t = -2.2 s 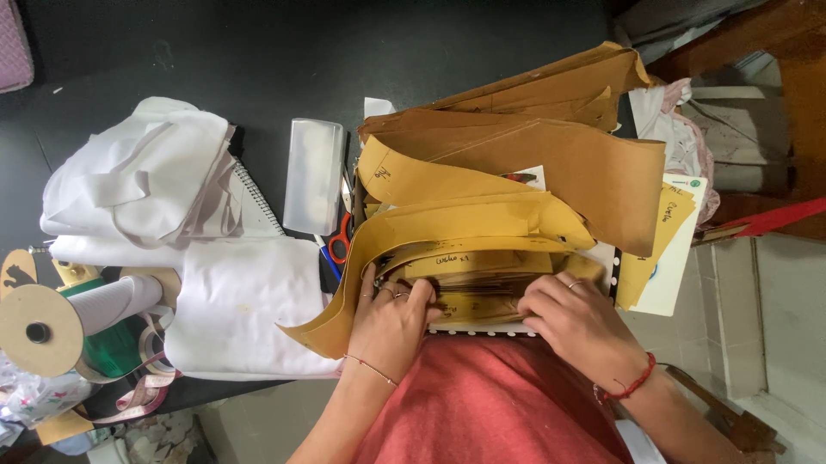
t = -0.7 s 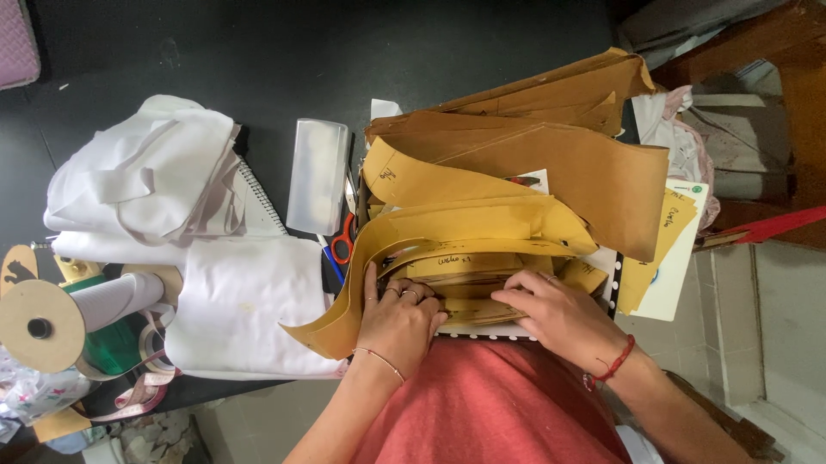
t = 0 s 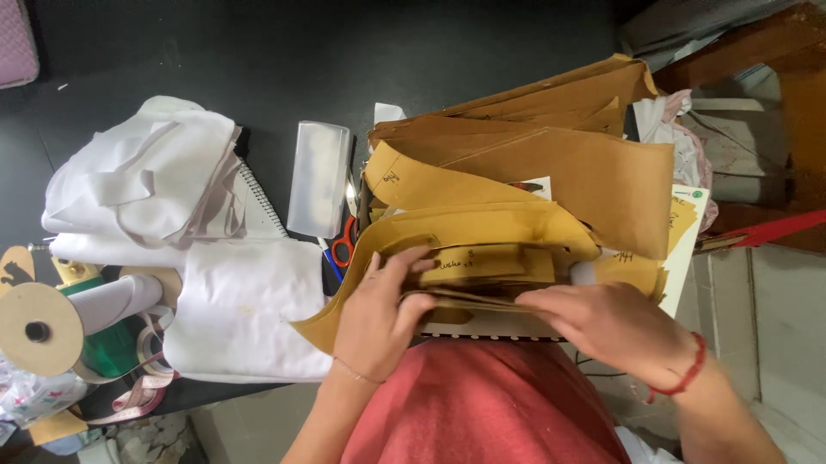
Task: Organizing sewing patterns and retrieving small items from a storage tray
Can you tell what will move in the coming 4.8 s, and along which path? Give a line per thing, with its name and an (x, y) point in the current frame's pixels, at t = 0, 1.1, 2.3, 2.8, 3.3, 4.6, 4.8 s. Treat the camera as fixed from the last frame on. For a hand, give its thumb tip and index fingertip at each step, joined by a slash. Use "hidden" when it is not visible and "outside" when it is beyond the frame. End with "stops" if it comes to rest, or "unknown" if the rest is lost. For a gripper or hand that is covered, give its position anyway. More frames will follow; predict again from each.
stack of yellow pattern pieces: (475, 300) outside (188, 415) outside outside (171, 449) (164, 450)
short tan pattern piece: hidden outside (123, 418) stops
yellow pattern strip marked T2: hidden outside (169, 431) (220, 351) (188, 379) (110, 339) (110, 339)
yellow pattern strip marked cint 1: hidden hidden hidden outside outside (209, 380) (181, 390)
left hand: (437, 294)/(426, 252) outside (179, 447)/(180, 419) outside/(128, 462) outside/(158, 453) (180, 459)/(187, 442) (179, 463)/(183, 443)
right hand: (548, 315)/(520, 301) outside (213, 403)/(219, 383) (239, 338)/(236, 313) (220, 370)/(220, 355) (222, 368)/(210, 346) (193, 416)/(200, 405)

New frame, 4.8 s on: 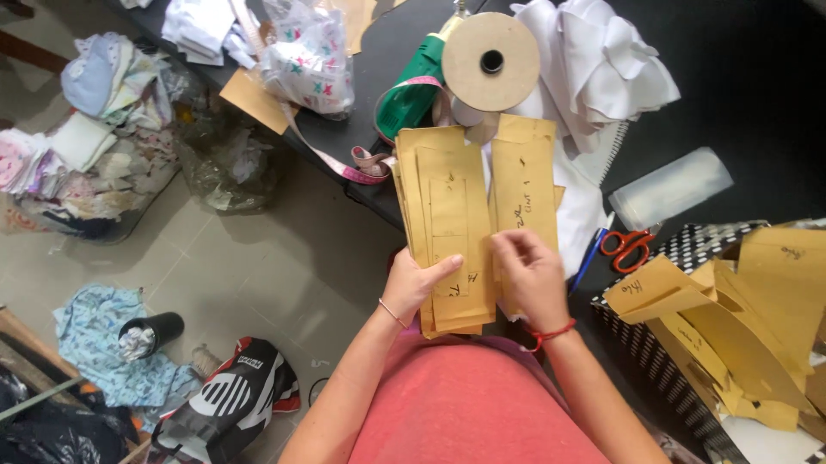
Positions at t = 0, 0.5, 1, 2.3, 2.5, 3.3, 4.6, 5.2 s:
yellow pattern strip marked T1: (454, 229) (461, 218) (528, 203) hidden hidden hidden hidden hidden
yellow pattern strip marked M cintura: hidden hidden (464, 233) (522, 232) (527, 223) hidden hidden hidden
yellow pattern strip marked 4 cintura: hidden hidden hidden (456, 231) (459, 228) (529, 229) (549, 208) (549, 208)
yellow cuff pattern marked L: hidden hidden hidden hidden hidden hidden (472, 207) (483, 225)
left hand: (468, 256)/(455, 242) (463, 245)/(455, 240) (471, 255)/(458, 240) (454, 245)/(457, 239) (450, 249)/(449, 239) (445, 248)/(443, 238) (474, 261)/(464, 250) (471, 258)/(457, 249)
right hand: (500, 236)/(502, 234) (474, 261)/(505, 220) (494, 246)/(508, 227) (546, 233)/(553, 227) (550, 233)/(575, 211) (546, 226)/(573, 204) (519, 257)/(517, 267) (499, 238)/(520, 209)

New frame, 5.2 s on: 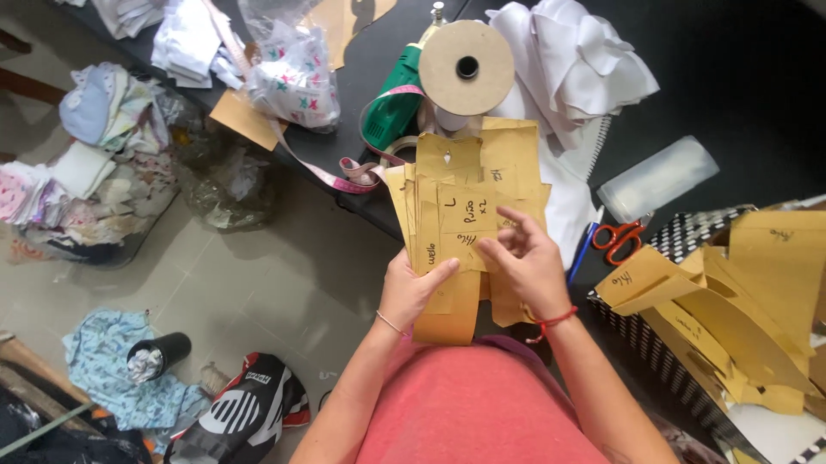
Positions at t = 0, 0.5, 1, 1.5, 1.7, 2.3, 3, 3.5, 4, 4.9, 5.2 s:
stack of yellow pattern pieces: (436, 235) (428, 231) (430, 229) (421, 213) (426, 214) (452, 207) (508, 231) (519, 215) (521, 224) stops
yellow cuff pattern marked L: (467, 226) (524, 207) (524, 207) (524, 207) hidden hidden hidden hidden hidden hidden hidden
narrow collar pattern marked M: (439, 264) (452, 259) (473, 249) (494, 248) (509, 236) hidden hidden hidden hidden hidden hidden
long tan pattern strip: (447, 316) (438, 192) (446, 223) (471, 228) (522, 227) (534, 225) hidden hidden hidden hidden hidden
small yellow rectangular pattern strip: hidden hidden hidden hidden hidden hidden hidden (706, 333) (706, 333) (779, 366) (772, 354)
left hand: (459, 258)/(446, 251) (454, 254)/(443, 247) (460, 255)/(448, 246) (456, 248)/(445, 241) (445, 241)/(439, 238) (469, 239)/(456, 229) (477, 245)/(479, 246) (524, 229)/(524, 196) (740, 361)/(758, 371) (771, 342)/(775, 338) (791, 362)/(799, 319)
right hand: (486, 237)/(506, 208) (490, 237)/(500, 221) (479, 245)/(487, 237) (504, 236)/(508, 229) (542, 224)/(540, 218) (558, 219)/(562, 206) (544, 221)/(554, 210) (590, 293)/(613, 254) (776, 409)/(775, 384) outside outside

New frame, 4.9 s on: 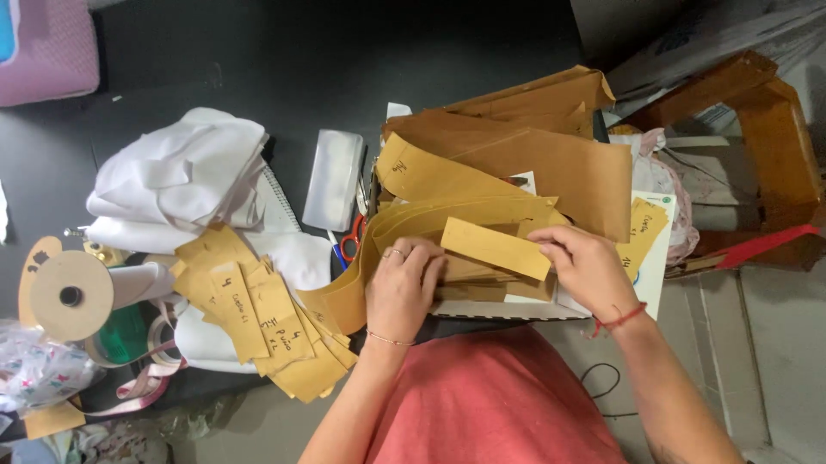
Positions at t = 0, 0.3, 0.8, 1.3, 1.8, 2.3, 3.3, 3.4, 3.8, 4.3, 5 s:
small yellow rectangular pattern strip: (496, 249) (459, 262) (462, 263) (468, 301) hidden hidden hidden hidden hidden hidden hidden
bundle of long curved yellow strips: (426, 217) (426, 217) (426, 217) (428, 220) (428, 224) (428, 224) (420, 240) (419, 238) (418, 241) (419, 235) (420, 251)
left hand: (441, 262)/(442, 254) (448, 275)/(438, 230) (414, 272)/(438, 259) (459, 315)/(446, 312) (436, 264)/(436, 261) (440, 270)/(446, 277) (424, 284)/(425, 282) (430, 298)/(426, 297) (438, 300)/(431, 306) (435, 277)/(438, 266) (456, 316)/(444, 305)
right hand: (541, 245)/(528, 235) (506, 259)/(487, 257) (491, 265)/(480, 244) (513, 240)/(505, 231) (498, 270)/(485, 264) (503, 270)/(492, 264) (522, 266)/(521, 271) (517, 274)/(515, 265) (506, 266)/(477, 264) (515, 283)/(486, 274) (509, 276)/(490, 273)

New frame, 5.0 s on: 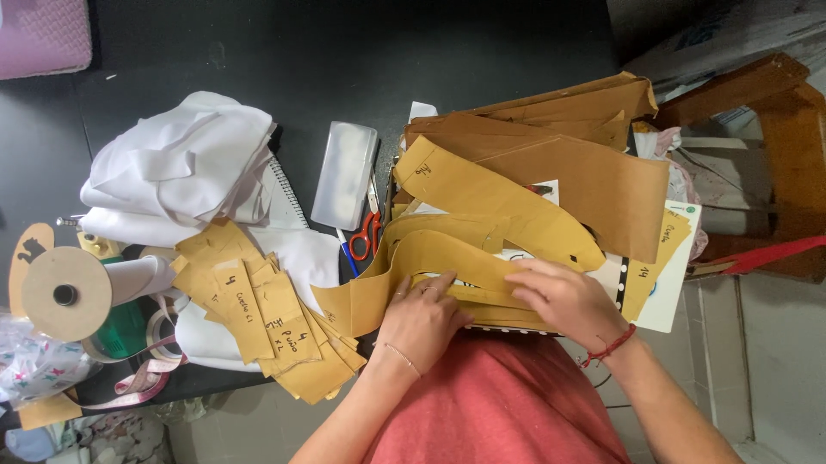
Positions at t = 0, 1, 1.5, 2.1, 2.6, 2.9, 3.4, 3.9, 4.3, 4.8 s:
bundle of long curved yellow strips: (432, 253) (409, 247) (428, 260) (453, 272) (456, 257) (457, 261) (463, 254) (496, 295) (476, 301) (474, 299)
wide yellow pattern with rounded end: (497, 202) (497, 202) (497, 202) (497, 202) (497, 202) (497, 202) (497, 202) (497, 202) (485, 217) (480, 235)
left hand: (468, 322)/(455, 308) (429, 295)/(429, 297) (380, 317)/(360, 307) (430, 333)/(436, 327) (411, 281)/(399, 273) (426, 232)/(428, 244) (533, 342)/(502, 279) (473, 304)/(471, 286) (475, 334)/(460, 312) (468, 335)/(468, 301)
right hand: (527, 284)/(506, 280) (462, 243)/(466, 225) (513, 262)/(508, 255) (574, 316)/(511, 282) (541, 290)/(508, 260) (517, 294)/(494, 280) (489, 278)/(493, 233) (510, 316)/(464, 317) (525, 229)/(533, 205) (525, 247)/(531, 221)

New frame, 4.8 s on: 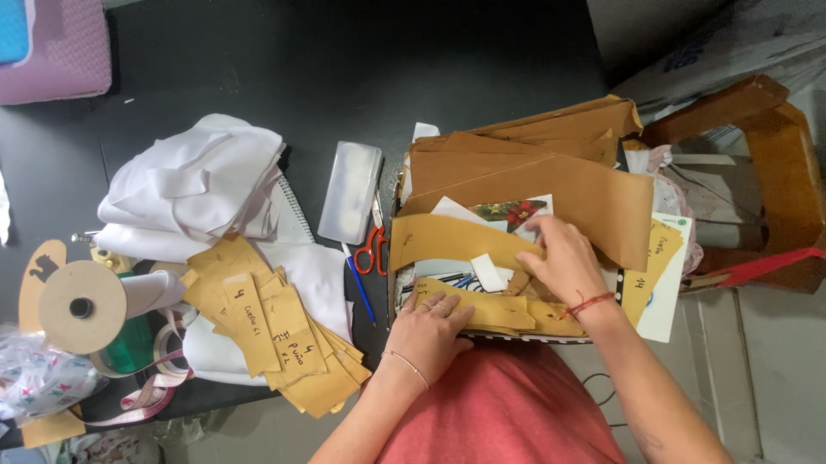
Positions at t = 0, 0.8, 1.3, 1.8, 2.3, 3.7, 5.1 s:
wide yellow pattern with rounded end: (480, 245) (473, 294) hidden hidden hidden hidden hidden
floral printed card piece: (510, 214) (510, 214) (486, 309) hidden hidden hidden hidden
white printed paper piece: hidden (539, 231) (520, 219) (496, 287) (520, 282) stops
white paper slips: hidden hidden (447, 226) (447, 226) (492, 234) hidden hidden
gray lettered card piece: hidden hidden hidden (410, 238) hidden (452, 272) hidden
broad yellow pattern sheet: hidden hidden (411, 227) (411, 227) (411, 227) (411, 227) (488, 284)
left hand: (470, 345)/(470, 312) (438, 244)/(433, 198) (432, 310)/(439, 317) (448, 297)/(447, 300) (467, 279)/(455, 242) (466, 305)/(475, 312) (471, 318)/(476, 281)
right hand: (523, 258)/(529, 234) (508, 322)/(518, 330) (532, 234)/(531, 209) (505, 317)/(498, 311) (521, 261)/(521, 236) (531, 296)/(506, 296) (539, 272)/(518, 253)

